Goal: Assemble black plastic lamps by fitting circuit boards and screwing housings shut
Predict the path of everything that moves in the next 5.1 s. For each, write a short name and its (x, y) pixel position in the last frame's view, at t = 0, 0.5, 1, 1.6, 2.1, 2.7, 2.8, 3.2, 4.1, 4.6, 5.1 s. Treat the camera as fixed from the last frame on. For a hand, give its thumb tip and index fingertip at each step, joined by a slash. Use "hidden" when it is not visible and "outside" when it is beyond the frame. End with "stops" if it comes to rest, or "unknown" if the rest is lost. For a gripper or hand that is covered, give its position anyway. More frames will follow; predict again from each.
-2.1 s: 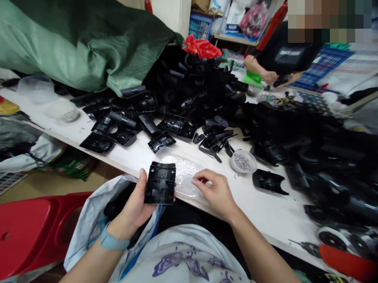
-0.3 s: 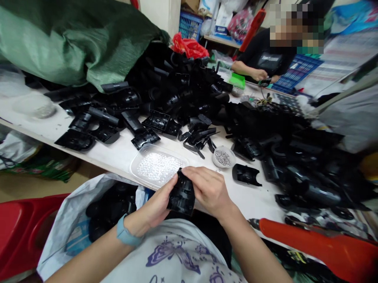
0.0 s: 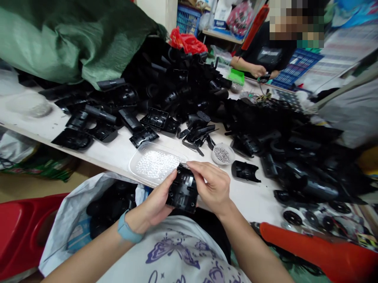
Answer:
black plastic housing half: (183, 189) (183, 188) (183, 190) (183, 191) (182, 194) (194, 191) (198, 186) (219, 169) (242, 170) stops
black plastic housing half: (144, 138) (144, 138) (144, 138) (144, 138) (144, 138) (144, 138) (144, 138) (144, 137) (195, 145) (185, 164) (189, 173)
clear round plastic lens: (185, 167) (186, 165) (186, 167) (186, 168) (187, 172) (197, 166) (202, 162) (240, 158) (200, 144) (207, 139) (196, 148)
left hand: (179, 170)/(191, 174) (177, 170)/(191, 175) (176, 172)/(192, 178) (177, 170)/(192, 175) (180, 168)/(195, 178) (187, 161)/(202, 175) (189, 155)/(197, 167) (134, 141)/(131, 142) (177, 133)/(188, 131) (178, 146)/(195, 148) (185, 155)/(195, 155)
right hand: (196, 170)/(185, 164) (195, 168)/(188, 162) (195, 168)/(188, 164) (193, 170)/(187, 169) (195, 173)/(190, 171) (202, 168)/(199, 169) (208, 166)/(206, 165) (246, 160)/(241, 159) (201, 144)/(200, 146) (215, 143)/(211, 142) (203, 150)/(199, 150)

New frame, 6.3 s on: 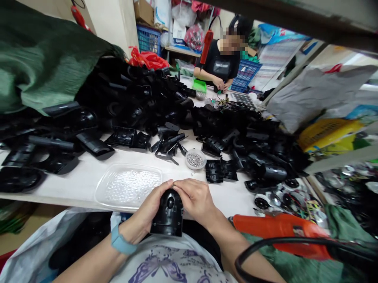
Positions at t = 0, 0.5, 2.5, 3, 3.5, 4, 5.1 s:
black plastic housing half: (168, 213) (144, 195) (182, 240) (249, 248) (261, 233) (252, 215) (242, 186)
clear round plastic lens: (157, 176) (145, 174) (183, 216) (244, 223) (260, 214) (249, 197) (238, 166)
circuit board with reflector and cable: hidden hidden (261, 228) (246, 220) (253, 229) (254, 222) outside
left hand: (173, 181)/(175, 188) (143, 171)/(156, 182) (191, 215)/(177, 209) (239, 215)/(246, 237) (255, 205)/(263, 219) (242, 188)/(255, 204) (230, 162)/(244, 170)
right hand: (176, 188)/(170, 189) (178, 169)/(172, 170) (257, 234)/(248, 233) (242, 225)/(239, 227) (260, 227)/(251, 232) (264, 219)/(260, 222) outside

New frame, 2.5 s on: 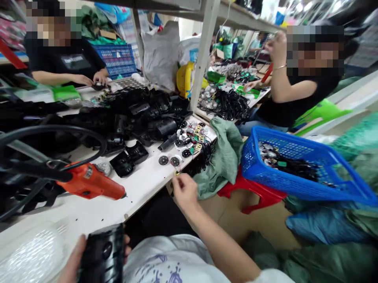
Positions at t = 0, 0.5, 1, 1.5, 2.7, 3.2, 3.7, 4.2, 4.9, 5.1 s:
black plastic housing half: (103, 255) (158, 197) (169, 177) (150, 174) (120, 163) (110, 162) (117, 164) (124, 186) outside outside
clear round plastic lens: (106, 230) (161, 180) (171, 163) (152, 160) (116, 148) (102, 149) (118, 149) (100, 187) outside outside
circuit board with reflector and cable: (177, 171) (175, 173) (179, 175) (170, 172) (186, 114) outside outside (171, 194) (88, 282) outside
left hand: (90, 229)/(111, 227) (153, 179)/(168, 187) (163, 161)/(176, 164) (142, 159)/(160, 161) (103, 151)/(126, 146) (88, 152)/(110, 146) (114, 152)/(120, 151) (122, 167)/(133, 164) outside/(89, 255) outside/(81, 260)
right hand: (175, 178)/(173, 182) (174, 179)/(175, 182) (180, 170)/(180, 178) (174, 164)/(174, 168) (186, 100)/(190, 108) outside outside (166, 177)/(181, 181) (104, 261)/(96, 258) (93, 258)/(80, 271)

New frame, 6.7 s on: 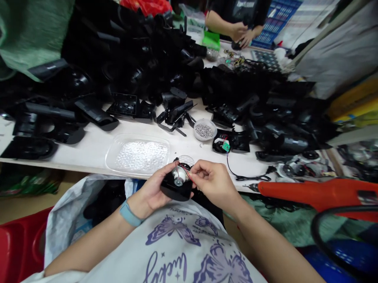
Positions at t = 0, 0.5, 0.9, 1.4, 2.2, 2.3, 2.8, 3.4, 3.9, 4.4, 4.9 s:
black plastic housing half: (177, 183) (178, 183) (180, 187) (171, 159) (180, 153) (183, 153) (184, 152) (191, 164) (186, 161) (193, 168) (183, 163)
clear round plastic lens: (185, 161) (187, 163) (186, 164) (175, 141) (180, 134) (182, 134) (186, 132) (198, 147) (187, 144) (196, 152) (184, 147)
circuit board with reflector and cable: (180, 176) (181, 178) (182, 182) (180, 163) (185, 164) (185, 167) (190, 163) (188, 169) (186, 166) (193, 174) (183, 167)
left hand: (179, 163)/(185, 169) (181, 166)/(185, 171) (182, 171)/(185, 175) (172, 151)/(170, 139) (179, 143)/(184, 143) (180, 143)/(184, 142) (183, 141)/(187, 140) (192, 150)/(192, 157) (186, 176)/(189, 153) (193, 186)/(194, 149) (187, 180)/(184, 147)
right hand: (190, 175)/(191, 179) (191, 177)/(192, 182) (190, 179)/(193, 184) (182, 169)/(182, 169) (198, 174)/(201, 162) (194, 178)/(199, 167) (198, 171)/(192, 171) (192, 175)/(189, 175) (199, 188)/(200, 173) (209, 191)/(203, 194) (198, 181)/(193, 186)

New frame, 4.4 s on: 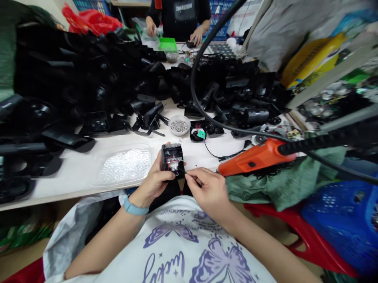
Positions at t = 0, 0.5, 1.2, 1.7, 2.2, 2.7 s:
black plastic housing half: (173, 161) (162, 159) (163, 162) (167, 168) (169, 185) (167, 187)
clear round plastic lens: (172, 145) (159, 144) (160, 147) (170, 151) hidden hidden
circuit board with reflector and cable: (174, 166) (163, 162) (163, 164) (166, 171) (170, 182) (168, 184)
left hand: (176, 176)/(171, 145) (168, 172)/(160, 145) (165, 173)/(165, 154) (172, 171)/(174, 156) (172, 176)/(179, 171) (171, 178)/(175, 180)
right hand: (190, 176)/(186, 180) (180, 171)/(177, 177) (180, 173)/(176, 174) (171, 162)/(163, 161) (180, 169)/(176, 177) (180, 171)/(176, 177)

